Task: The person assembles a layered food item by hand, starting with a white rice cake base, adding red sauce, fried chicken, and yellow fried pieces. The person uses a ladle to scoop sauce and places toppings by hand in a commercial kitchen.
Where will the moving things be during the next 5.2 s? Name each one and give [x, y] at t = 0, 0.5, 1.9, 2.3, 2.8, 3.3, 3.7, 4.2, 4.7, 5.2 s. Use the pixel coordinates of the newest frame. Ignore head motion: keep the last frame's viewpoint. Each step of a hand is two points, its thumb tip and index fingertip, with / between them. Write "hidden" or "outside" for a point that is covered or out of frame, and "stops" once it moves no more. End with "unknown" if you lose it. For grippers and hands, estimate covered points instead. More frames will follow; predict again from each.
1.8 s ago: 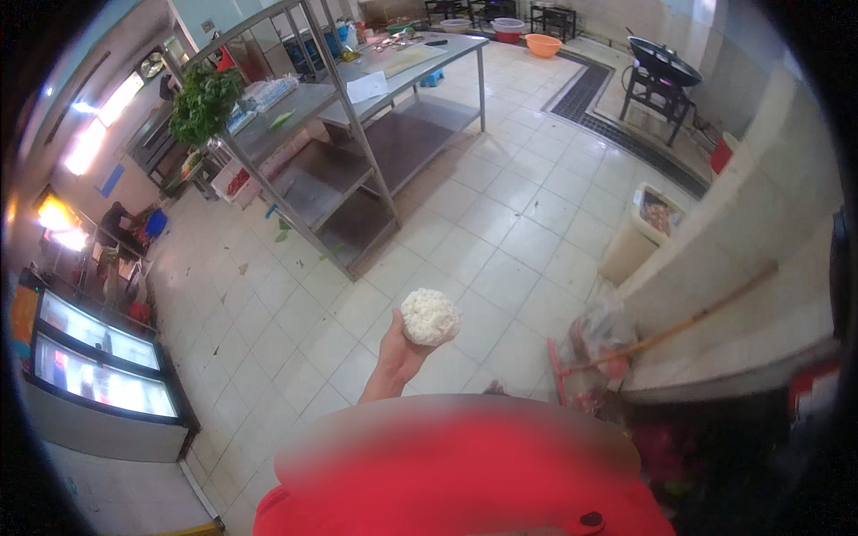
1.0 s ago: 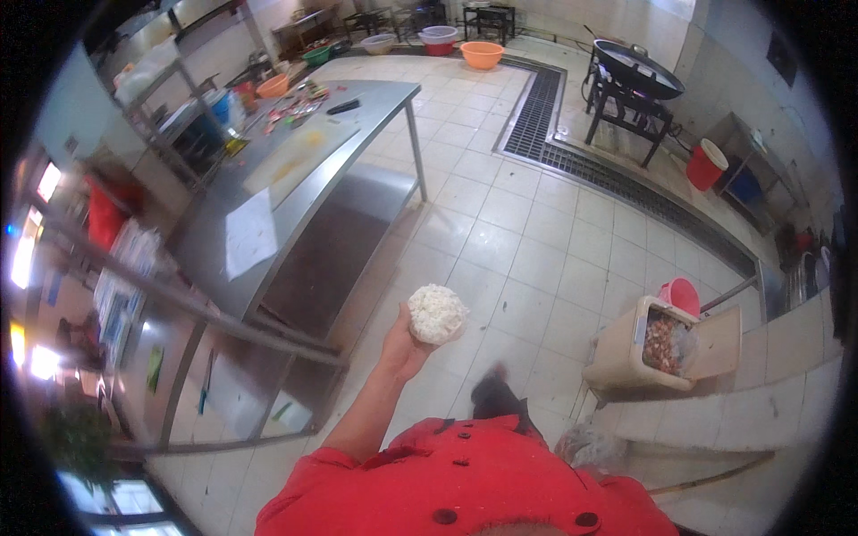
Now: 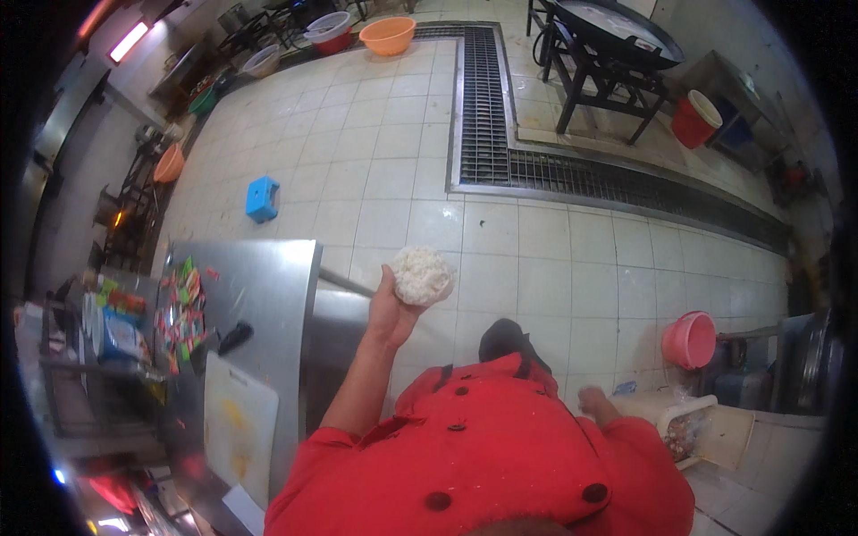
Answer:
round white rice cracker: [421, 275] [395, 151] outside outside outside outside stops
long steel spatula with wooden handle: hidden hidden outside outside outside outside [575, 1] outside outside outside
left hand: [384, 265]/[420, 254] [367, 146]/[393, 141] outside outside outside outside stops
right hand: [582, 406]/[583, 402] [552, 202]/[551, 202] [489, 18]/[493, 21] outside outside outside outside outside outside outside

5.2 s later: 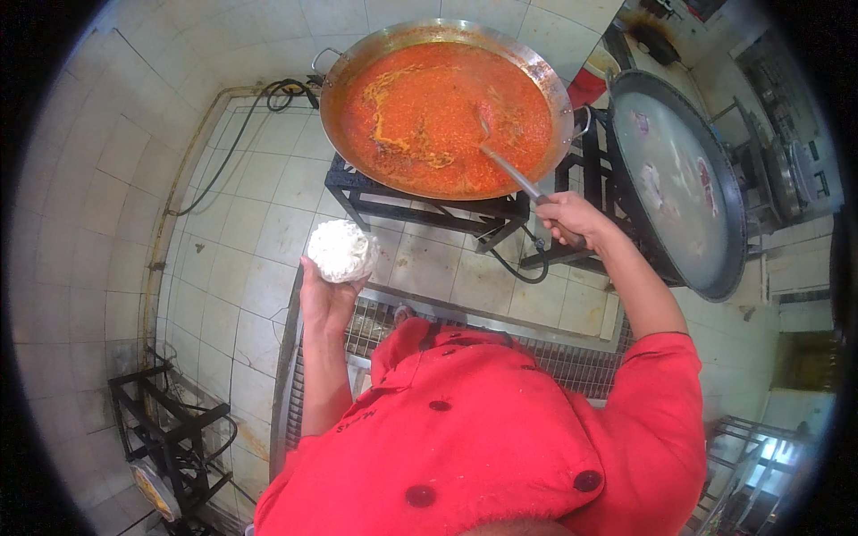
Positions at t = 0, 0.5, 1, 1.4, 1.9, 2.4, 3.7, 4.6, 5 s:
round white rice cracker: [339, 251] [375, 194] [421, 156] [438, 150] [442, 151] [438, 145] [395, 162] [448, 173] [421, 249]
long steel spatula with wooden handle: [509, 170] [566, 169] [614, 172] [635, 175] [593, 185] [579, 176] [560, 178] [552, 180] [508, 180]
left hand: [304, 255]/[334, 235] [335, 192]/[370, 175] [385, 144]/[418, 133] [406, 136]/[437, 128] [408, 138]/[437, 130] [402, 133]/[433, 124] [356, 157]/[389, 141] [402, 162]/[444, 150] [374, 238]/[422, 223]
right hand: [541, 213]/[545, 218] [606, 242]/[609, 244] [657, 253]/[652, 252] [708, 293]/[698, 268] [687, 314]/[684, 266] [683, 307]/[682, 252] [606, 242]/[606, 221] [593, 251]/[593, 223] [505, 237]/[504, 222]

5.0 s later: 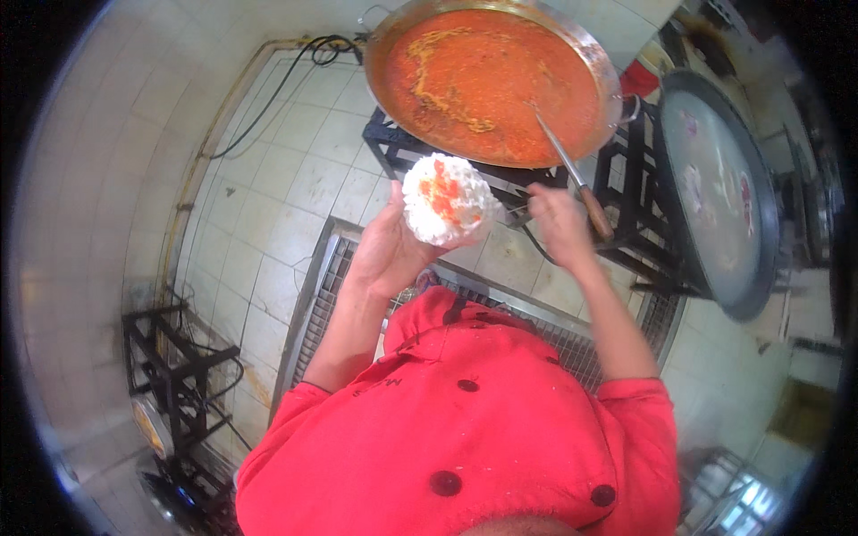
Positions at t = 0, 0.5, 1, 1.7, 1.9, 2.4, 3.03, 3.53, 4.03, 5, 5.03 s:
round white rice cracker: [444, 198] [353, 234] hidden hidden hidden hidden hidden hidden hidden hidden hidden
round white rice cracker: hidden [429, 189] [356, 327] [325, 477] [323, 508] [304, 519] outside outside outside stops
left hand: [396, 180]/[448, 172] [315, 240]/[350, 211] [329, 351]/[338, 311] [321, 489]/[311, 472] [321, 521]/[310, 505] [477, 484]/[487, 474] outside outside outside outside outside
right hand: [536, 205]/[537, 189] [464, 178]/[446, 179] [392, 338]/[364, 329] [321, 481]/[301, 452] [321, 510]/[311, 493] [299, 523]/[293, 512] outside outside outside [349, 496]/[347, 487] [350, 498]/[348, 489]

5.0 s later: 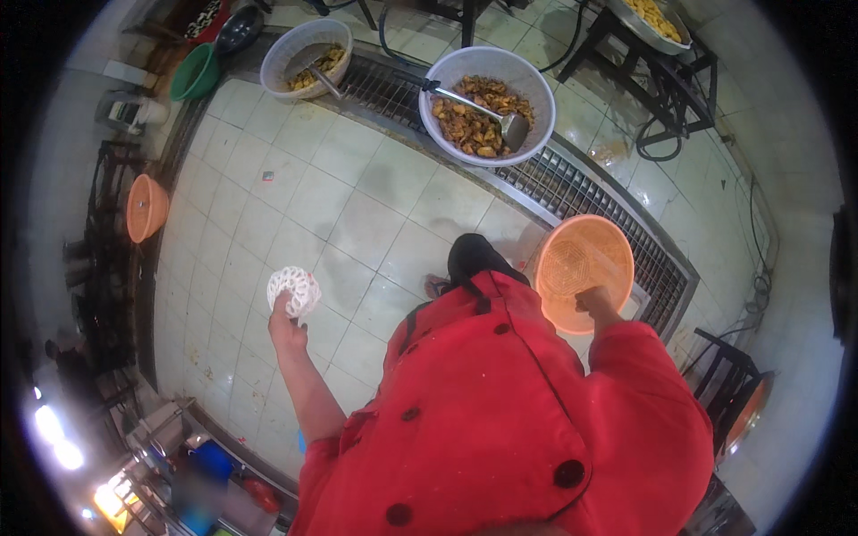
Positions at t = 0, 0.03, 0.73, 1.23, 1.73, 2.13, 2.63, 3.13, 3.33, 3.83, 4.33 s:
round white rice cracker: [292, 291] [291, 279] [252, 140] [264, 28] [286, 95] [299, 117] [301, 89] [317, 82] [336, 100] [353, 123] [350, 105]
steel spatula with black handle: [469, 105] [469, 105] [469, 105] [469, 105] [471, 101] [469, 117] [484, 113] [481, 147] [477, 146] [468, 105] [468, 105]
left hand: [286, 297]/[287, 297] [283, 282]/[284, 284] [241, 137]/[253, 134] [260, 25]/[287, 18] [280, 88]/[290, 95] [291, 104]/[298, 118] [296, 77]/[307, 87] [312, 74]/[322, 79] [331, 92]/[342, 100] [349, 112]/[354, 125] [347, 92]/[354, 112]
right hand: [574, 298]/[581, 294] [572, 299]/[579, 296] [443, 95]/[452, 95] [443, 138]/[450, 141] [418, 88]/[433, 93] [400, 104]/[409, 112] [423, 138]/[440, 137] [430, 193]/[454, 187] [433, 191]/[451, 187] [481, 85]/[484, 85] [497, 83]/[497, 87]

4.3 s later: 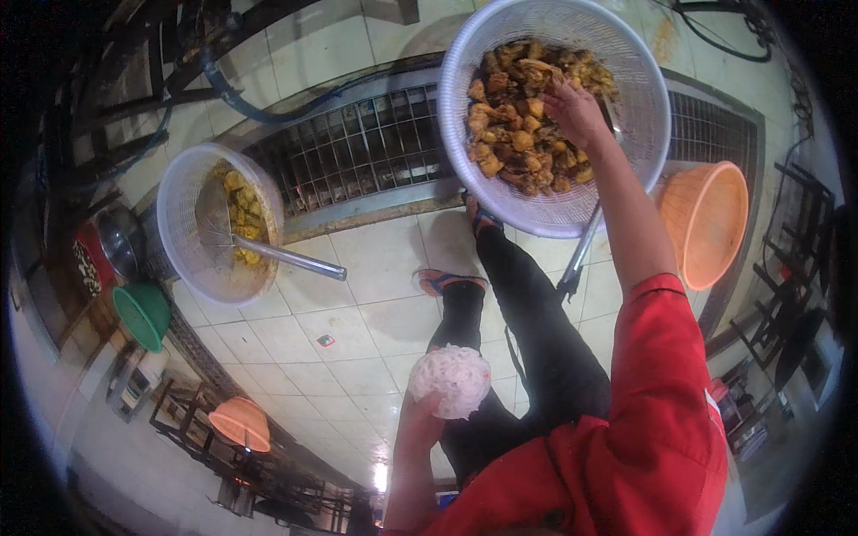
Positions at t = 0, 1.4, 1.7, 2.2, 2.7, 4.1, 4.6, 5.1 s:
round white rice cracker: [449, 382] [458, 406] [457, 406] [458, 406] [456, 444] [418, 412] [423, 444] [425, 449]
steel spatula with black handle: [591, 228] [591, 228] [591, 228] [591, 228] [617, 223] hidden hidden hidden
left hand: [438, 395]/[440, 353] [448, 420]/[448, 374] [447, 420]/[445, 376] [449, 421]/[447, 375] [438, 464]/[443, 412] [419, 432]/[403, 405] [422, 464]/[403, 433] [425, 470]/[406, 438]
right hand: [556, 77]/[550, 78] [572, 179]/[575, 178] [523, 197]/[540, 194] [550, 196]/[557, 185] [559, 294]/[561, 296] unknown

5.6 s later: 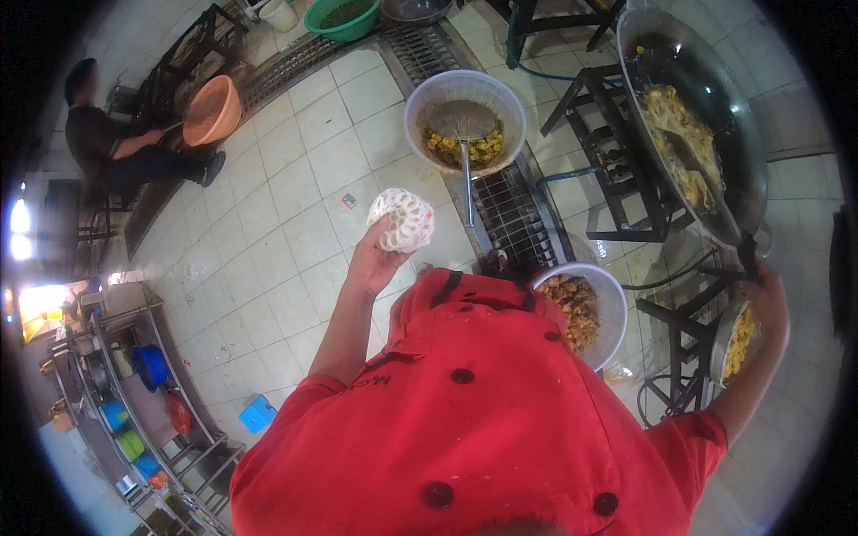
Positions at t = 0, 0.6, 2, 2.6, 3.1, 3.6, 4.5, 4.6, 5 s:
round white rice cracker: hidden hidden [373, 205] [372, 197] [399, 168] [424, 142] hidden hidden hidden
round white rice cracker: [399, 220] [388, 225] [349, 206] [347, 193] [337, 206] [407, 131] [521, 187] [525, 201] [504, 236]
steel spatula with black handle: [717, 204] [698, 184] [715, 203] [745, 248] [708, 201] [696, 187] [652, 383] [627, 397] [581, 362]
left hand: [401, 231]/[404, 213] [392, 237]/[396, 218] [330, 212]/[350, 188] [328, 197]/[348, 177] [315, 210]/[331, 190] [389, 123]/[410, 117] [523, 175]/[531, 181] [527, 190]/[534, 194] [510, 232]/[510, 234]
right hand: [751, 286]/[751, 258] [731, 241]/[734, 223] [737, 279]/[739, 253] [735, 269]/[734, 277] [700, 197]/[706, 208] [683, 241]/[686, 241] [547, 410]/[570, 423] [531, 415]/[552, 428] [530, 376]/[541, 375]

